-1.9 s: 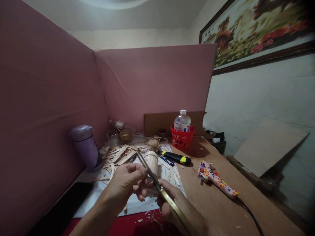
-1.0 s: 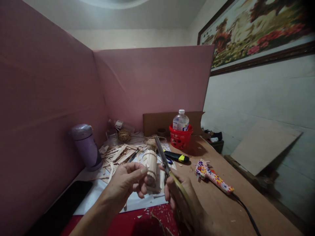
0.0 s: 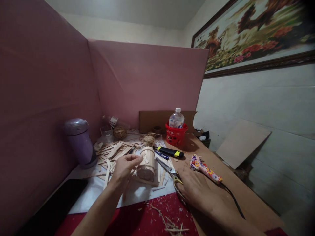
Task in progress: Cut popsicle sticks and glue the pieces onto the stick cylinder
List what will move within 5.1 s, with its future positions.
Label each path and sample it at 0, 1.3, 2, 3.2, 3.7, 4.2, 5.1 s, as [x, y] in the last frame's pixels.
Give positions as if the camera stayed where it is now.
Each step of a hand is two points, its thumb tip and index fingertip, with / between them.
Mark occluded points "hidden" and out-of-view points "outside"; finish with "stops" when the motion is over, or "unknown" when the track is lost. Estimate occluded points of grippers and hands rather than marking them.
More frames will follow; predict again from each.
gold-handled scissors: [175, 178] [181, 177] stops
small cut popsicle stick piece: [143, 157] hidden hidden hidden hidden hidden [144, 164]
right hand: [182, 181]/[178, 177] [155, 175]/[146, 155] [155, 174]/[148, 159] [155, 173]/[148, 159] [155, 173]/[148, 160] [154, 172]/[147, 160] [154, 171]/[146, 164]

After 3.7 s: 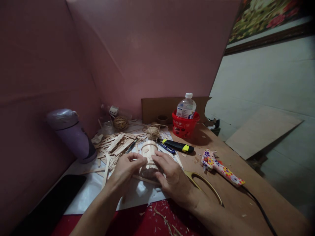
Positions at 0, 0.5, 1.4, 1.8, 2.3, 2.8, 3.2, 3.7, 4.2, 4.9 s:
popsicle stick cylinder: [150, 159] [148, 158] [145, 158] [145, 159] [146, 159] [147, 159] [148, 159] [146, 157] [144, 150] [149, 152]
small cut popsicle stick piece: hidden hidden [145, 162] [146, 163] [147, 163] [148, 164] [148, 164] [146, 163] [147, 160] [155, 162]
left hand: [147, 158]/[144, 162] [144, 159]/[142, 162] [143, 158]/[144, 158] [143, 158]/[141, 161] [142, 160]/[144, 162] [144, 159]/[142, 162] [145, 160]/[143, 163] [145, 160]/[141, 152] [144, 157]/[141, 142] [155, 162]/[147, 143]
right hand: [159, 172]/[150, 157] [158, 172]/[149, 158] [157, 171]/[148, 162] [157, 172]/[149, 166] [157, 172]/[149, 167] [157, 174]/[149, 169] [157, 174]/[149, 168] [157, 173]/[148, 168] [161, 171]/[151, 163] [156, 162]/[155, 147]

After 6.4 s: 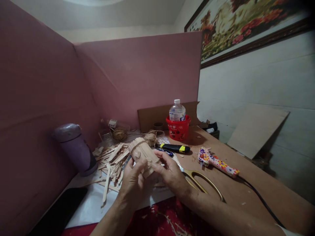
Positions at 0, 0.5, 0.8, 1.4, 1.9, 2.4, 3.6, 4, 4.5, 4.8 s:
small cut popsicle stick piece: [150, 164] [151, 163] [151, 163] [150, 163] [152, 161] [151, 162] [150, 163] [152, 165] [158, 155] [155, 156]
right hand: [151, 163]/[151, 152] [152, 162]/[152, 153] [154, 161]/[151, 152] [151, 163]/[151, 153] [153, 162]/[153, 153] [153, 162]/[153, 153] [154, 167]/[154, 168] [155, 166]/[155, 168] [159, 154]/[160, 153] [158, 158]/[155, 157]

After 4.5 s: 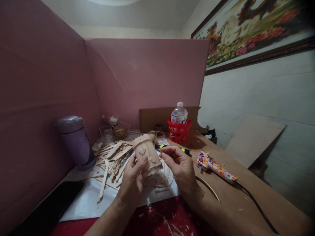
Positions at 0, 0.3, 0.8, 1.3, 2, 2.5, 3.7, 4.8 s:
popsicle stick cylinder: [147, 156] [149, 157] [150, 159] [150, 160] stops
small cut popsicle stick piece: [160, 154] [157, 155] [156, 160] [156, 161] [154, 161] [158, 159] [157, 157] [156, 161]
left hand: [148, 156]/[146, 149] [151, 157]/[150, 150] [152, 158]/[152, 151] [156, 161]/[151, 152] [154, 159]/[153, 152] [153, 159]/[152, 151] [152, 159]/[153, 152] [155, 160]/[154, 153]
right hand: [162, 153]/[162, 152] [160, 157]/[157, 156] [159, 159]/[157, 159] [159, 160]/[156, 161] [160, 163]/[153, 163] [160, 158]/[158, 159] [161, 158]/[157, 158] [159, 161]/[155, 161]

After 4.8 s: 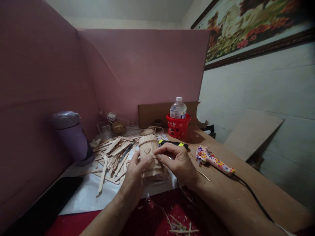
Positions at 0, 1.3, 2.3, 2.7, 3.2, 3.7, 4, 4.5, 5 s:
right hand: [157, 155]/[154, 155] [154, 154]/[158, 158] [157, 158]/[161, 158] [157, 149]/[160, 156] [157, 149]/[159, 156] [153, 154]/[161, 159] stops

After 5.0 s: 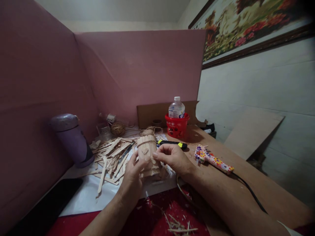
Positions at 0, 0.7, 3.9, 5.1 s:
gold-handled scissors: [178, 178] [178, 178] [153, 159] [157, 163]
popsicle stick cylinder: [149, 156] [147, 155] [147, 149] [147, 149]
small cut popsicle stick piece: [153, 156] [154, 153] [140, 153] [140, 153]
left hand: [151, 155]/[150, 148] [149, 156]/[148, 146] [141, 150]/[138, 158] [141, 150]/[138, 158]
right hand: [152, 155]/[159, 159] [152, 153]/[160, 158] [163, 168]/[150, 175] [168, 168]/[156, 179]

